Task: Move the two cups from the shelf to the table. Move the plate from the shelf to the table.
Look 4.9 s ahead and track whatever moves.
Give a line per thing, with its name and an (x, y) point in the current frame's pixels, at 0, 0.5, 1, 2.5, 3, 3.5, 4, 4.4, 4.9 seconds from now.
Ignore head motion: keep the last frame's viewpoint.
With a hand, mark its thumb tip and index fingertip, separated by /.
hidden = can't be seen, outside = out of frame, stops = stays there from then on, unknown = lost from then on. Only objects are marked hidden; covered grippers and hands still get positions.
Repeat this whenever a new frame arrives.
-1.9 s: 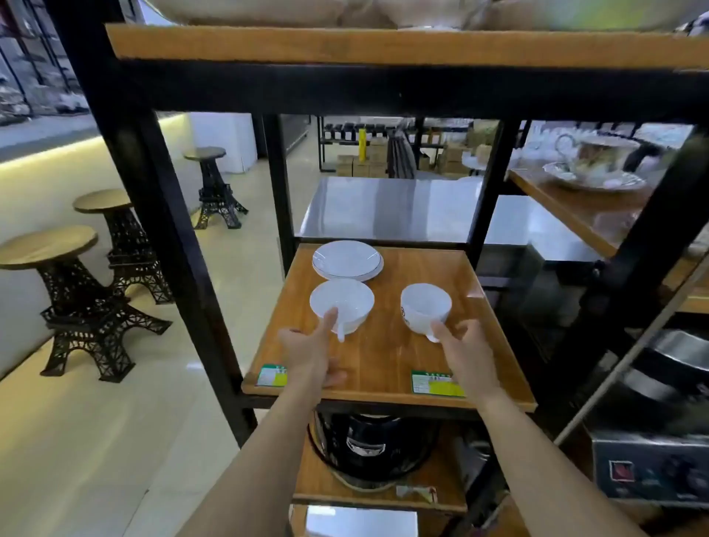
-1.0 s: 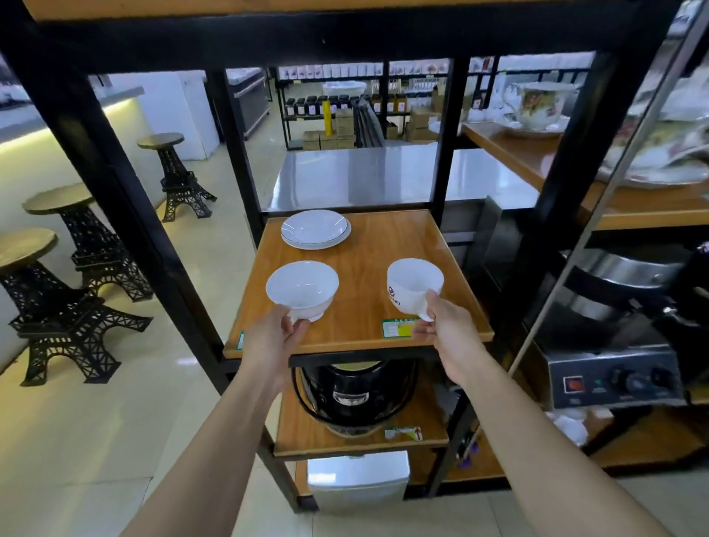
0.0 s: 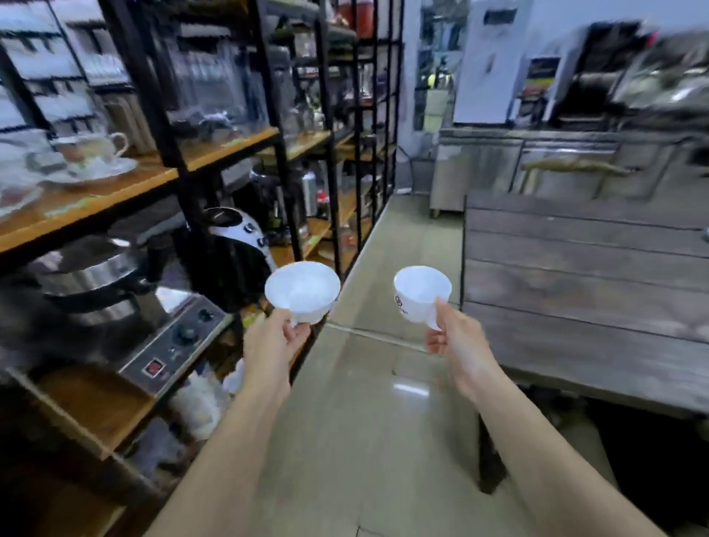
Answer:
wide white cup: (302, 291) (534, 276) (564, 281) (560, 285) stops
small white cup with logo: (422, 293) (626, 288) (657, 300) stops
left hand: (295, 315)/(289, 329) (528, 292)/(530, 296) (568, 286)/(577, 291) (557, 274)/(531, 275) (334, 328)/(294, 318) outside outside outside outside
right hand: (435, 300)/(425, 315) (641, 297)/(627, 310) (672, 302)/(658, 312) (631, 276)/(645, 261) (384, 307)/(383, 269) outside outside outside outside

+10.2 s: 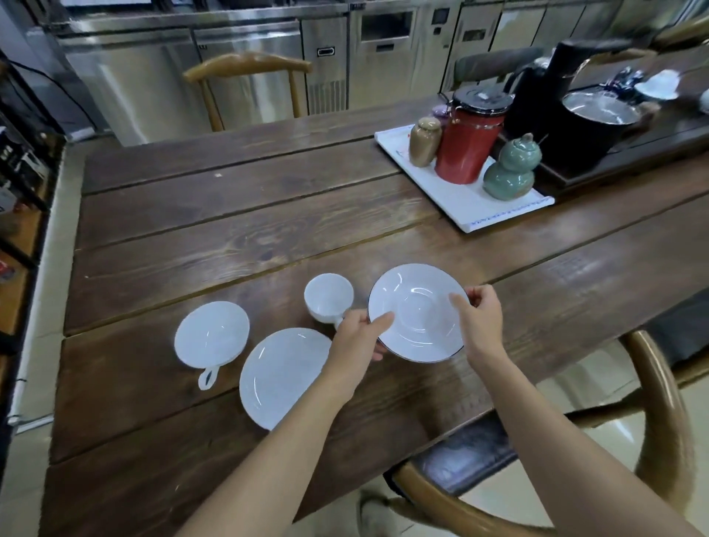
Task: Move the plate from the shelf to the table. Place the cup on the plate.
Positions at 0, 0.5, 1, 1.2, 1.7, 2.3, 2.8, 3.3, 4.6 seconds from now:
wide white cup: (212, 335) (212, 335) (212, 335) (212, 335) (212, 335) (212, 335) (212, 335) (212, 335) (259, 335)
small white cup with logo: (329, 298) (329, 298) (329, 298) (329, 298) (330, 296) (405, 290) (416, 304) stops
left hand: (389, 308)/(387, 315) (390, 303)/(384, 314) (323, 270)/(320, 266) (314, 312)/(264, 261) (341, 313)/(327, 283) (410, 315)/(395, 280) (417, 330)/(405, 291) (367, 300)/(356, 279) (235, 317)/(232, 335)
right hand: (452, 294)/(458, 294) (439, 304)/(445, 306) (401, 280)/(401, 269) (369, 299)/(370, 260) (343, 310)/(335, 280) (411, 312)/(405, 276) (426, 327)/(421, 287) (407, 288)/(402, 258) (257, 308)/(268, 310)

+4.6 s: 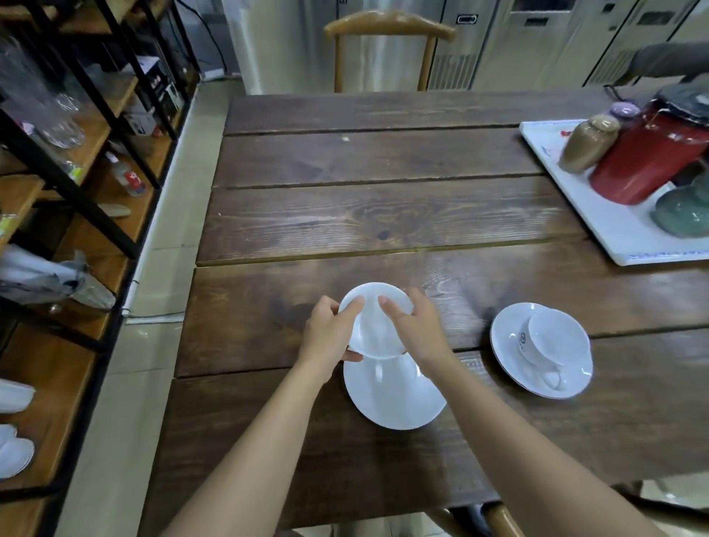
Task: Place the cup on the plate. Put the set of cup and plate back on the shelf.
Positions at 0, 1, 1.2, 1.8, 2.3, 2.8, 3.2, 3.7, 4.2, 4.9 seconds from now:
wide white cup: (376, 320) (397, 359) (397, 358) (293, 393) outside hidden hidden hidden hidden hidden
plain white plate: (395, 379) (395, 379) (398, 378) (303, 419) outside hidden hidden hidden hidden hidden
left hand: (358, 296)/(348, 312) (372, 340)/(331, 336) (379, 354)/(361, 358) (271, 407)/(235, 413) outside unknown
right hand: (382, 294)/(387, 297) (419, 334)/(440, 345) (412, 354)/(434, 352) (317, 376)/(336, 355) outside unknown

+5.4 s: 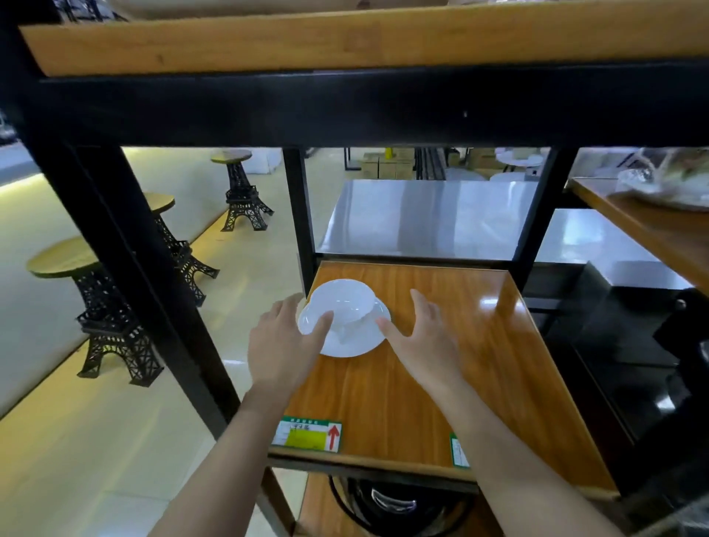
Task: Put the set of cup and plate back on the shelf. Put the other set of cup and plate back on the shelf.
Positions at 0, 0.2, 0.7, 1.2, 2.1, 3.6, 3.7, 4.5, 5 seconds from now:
left hand: (326, 308)/(299, 291) (358, 356)/(323, 322) outside/(499, 486) unknown
right hand: (378, 313)/(413, 283) (394, 355)/(432, 312) outside/(687, 526) unknown

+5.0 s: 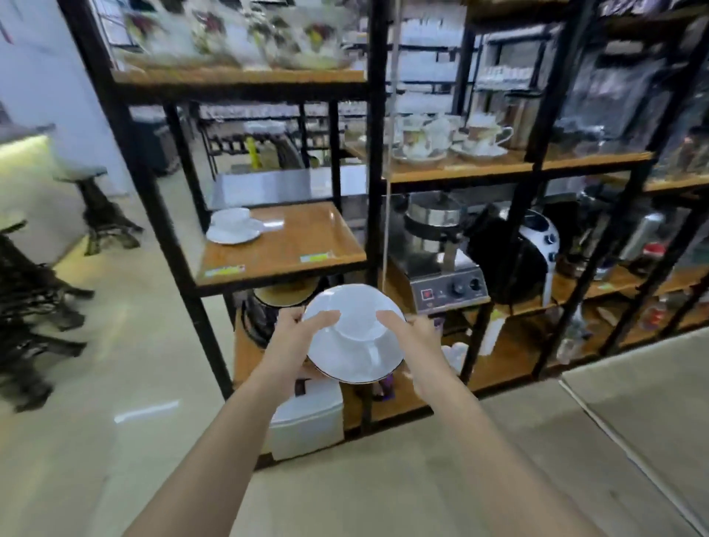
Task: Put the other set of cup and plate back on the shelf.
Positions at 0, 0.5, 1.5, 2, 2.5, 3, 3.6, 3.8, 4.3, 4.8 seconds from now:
small white cup with logo: (359, 314) (284, 270) (303, 194) (307, 212) stops
white saucer with dark rim: (354, 337) (287, 289) (306, 209) (310, 227) stops
left hand: (341, 309)/(320, 312) (267, 264)/(259, 269) (293, 186)/(290, 200) (298, 202)/(287, 214) (285, 190)/(290, 202) (291, 187)/(294, 201) (208, 189)/(197, 205) (205, 203)/(217, 217) (204, 197)/(210, 215) (209, 235)/(207, 234)
right hand: (379, 311)/(391, 317) (296, 259)/(307, 273) (312, 186)/(322, 198) (313, 204)/(323, 215) (313, 180)/(320, 194) (315, 189)/(319, 202) (258, 190)/(261, 193) (243, 201)/(250, 205) (247, 203)/(256, 208) (254, 230)/(260, 229)

